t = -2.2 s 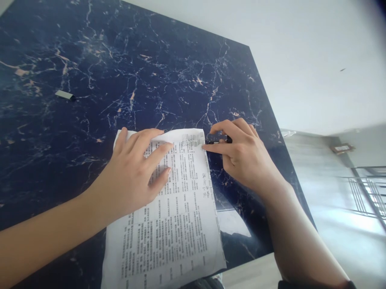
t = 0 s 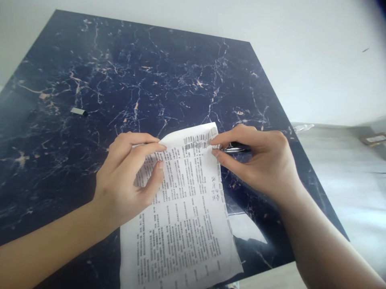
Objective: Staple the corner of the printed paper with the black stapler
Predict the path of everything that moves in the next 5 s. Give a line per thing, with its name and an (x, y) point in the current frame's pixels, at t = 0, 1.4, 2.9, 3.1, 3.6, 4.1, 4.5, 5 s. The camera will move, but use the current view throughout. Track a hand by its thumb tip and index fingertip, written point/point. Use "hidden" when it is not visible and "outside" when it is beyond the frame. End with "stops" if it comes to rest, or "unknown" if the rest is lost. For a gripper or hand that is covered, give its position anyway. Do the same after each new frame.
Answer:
black stapler: (236, 148) (240, 128) (180, 161) (177, 162) (179, 161) (183, 155) (176, 164) (177, 164)
left hand: (159, 163)/(168, 151) (180, 181)/(180, 145) (159, 176)/(163, 148) (156, 177)/(161, 146) (139, 138)/(153, 132) (129, 136)/(139, 132) (117, 145)/(128, 141) (128, 151)/(133, 145)
right hand: (220, 151)/(212, 148) (235, 135)/(240, 102) unknown

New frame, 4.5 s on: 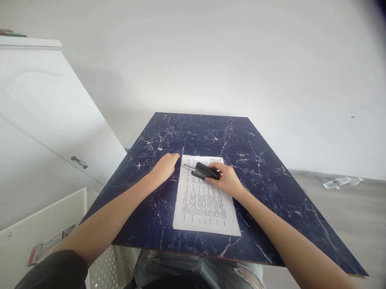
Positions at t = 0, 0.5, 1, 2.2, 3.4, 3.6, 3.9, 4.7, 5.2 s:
printed paper sheets: (205, 195) (205, 195) (205, 195) (205, 195) (205, 195) (205, 195) (205, 195) (256, 195) (256, 196)
black stapler: (204, 172) (205, 172) (206, 172) (207, 174) (204, 174) (205, 175) (202, 176) (251, 177) (253, 180)
strip of staples: (160, 149) (160, 149) (160, 149) (230, 157) (249, 152) stops
left hand: (178, 162)/(182, 162) (186, 163)/(187, 161) (199, 173)/(198, 165) (190, 167)/(194, 167) (192, 171)/(195, 169) (194, 173)/(199, 172) (192, 168)/(195, 164) (183, 158)/(185, 159) (183, 158)/(185, 159)
right hand: (209, 178)/(208, 171) (208, 178)/(208, 169) (211, 176)/(208, 175) (230, 157)/(228, 158) (205, 179)/(201, 172) (204, 180)/(201, 173) (203, 184)/(198, 174) (253, 186)/(250, 179) (287, 152)/(269, 160)

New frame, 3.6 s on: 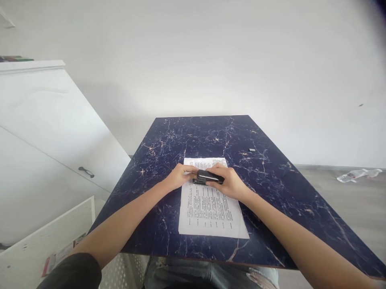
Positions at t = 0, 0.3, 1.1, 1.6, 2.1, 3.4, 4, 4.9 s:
printed paper sheets: (211, 197) (211, 197) (262, 194) (263, 196) (263, 196) (263, 196) (263, 196) (175, 197)
black stapler: (208, 177) (205, 179) (256, 176) (259, 179) (259, 179) (259, 179) (259, 179) (175, 179)
left hand: (196, 176)/(202, 174) (194, 170)/(197, 167) (185, 161)/(187, 162) (185, 161)/(187, 162) (187, 161)/(188, 161) (186, 178)/(182, 161) (220, 248)/(231, 259) outside
right hand: (207, 183)/(203, 175) (206, 186)/(201, 177) (258, 185)/(255, 178) (291, 148)/(273, 157) (273, 152)/(264, 158) (262, 159)/(254, 161) (270, 171)/(252, 165) (175, 184)/(173, 180)

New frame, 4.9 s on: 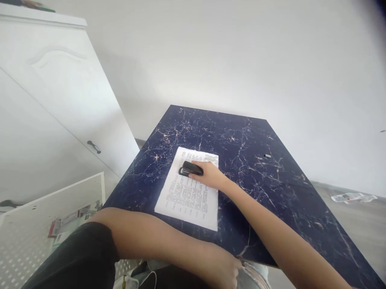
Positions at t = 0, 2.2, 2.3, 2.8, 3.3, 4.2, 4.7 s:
printed paper sheets: (191, 188) (179, 184) (180, 182) (208, 193) (219, 192) (215, 195) (216, 189)
black stapler: (192, 169) (181, 168) (179, 167) (206, 176) (245, 158) (251, 165) (247, 167)
left hand: (225, 285)/(217, 283) (225, 285)/(221, 283) (219, 285)/(217, 283) outside/(216, 282) (233, 207)/(237, 216) (208, 158)/(207, 156) (205, 152)/(204, 150)
right hand: (192, 175)/(189, 170) (177, 148)/(177, 150) (178, 176)/(178, 170) (208, 182)/(208, 177) (243, 162)/(241, 156) (246, 168)/(242, 162) (238, 162)/(236, 158)

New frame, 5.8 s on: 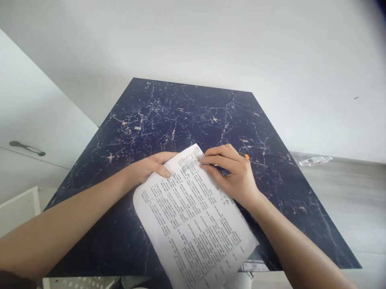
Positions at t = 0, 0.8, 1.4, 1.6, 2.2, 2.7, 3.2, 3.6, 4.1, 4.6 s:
printed paper sheets: (194, 215) (197, 214) (196, 214) (197, 213) (197, 213) (197, 214) (197, 217) (197, 218) (196, 220) (196, 226)
left hand: (172, 178)/(193, 165) (180, 177)/(196, 163) (179, 177)/(196, 162) (179, 177)/(196, 163) (179, 178)/(197, 165) (179, 180)/(198, 165) (178, 180)/(197, 163) (177, 181)/(197, 164) (180, 179)/(199, 161) (183, 179)/(199, 163)
right hand: (207, 164)/(200, 164) (213, 162)/(207, 163) (214, 162)/(208, 164) (213, 162)/(209, 164) (209, 165)/(207, 165) (208, 165)/(207, 162) (209, 167)/(208, 162) (210, 166)/(208, 162) (271, 143)/(268, 140) (238, 145)/(232, 140)

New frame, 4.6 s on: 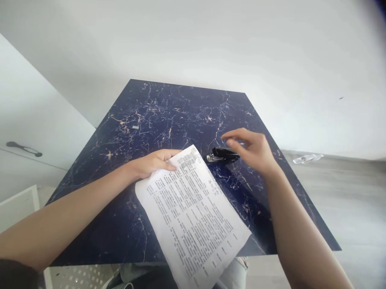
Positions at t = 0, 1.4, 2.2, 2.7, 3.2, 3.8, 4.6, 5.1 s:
printed paper sheets: (191, 214) (187, 208) (186, 208) (184, 205) (184, 205) (183, 206) (185, 208) (185, 209)
black stapler: (224, 155) (219, 153) (213, 154) (208, 155) (207, 155) (207, 156) (204, 151) (212, 153)
left hand: (179, 172)/(194, 158) (179, 152)/(186, 153) (180, 159)/(190, 155) stops
right hand: (229, 140)/(224, 137) (214, 157)/(206, 151) (208, 153)/(203, 152) (209, 150)/(203, 153) (206, 152)/(201, 154) (205, 153)/(201, 154) (201, 151)/(197, 153) (215, 142)/(216, 157)

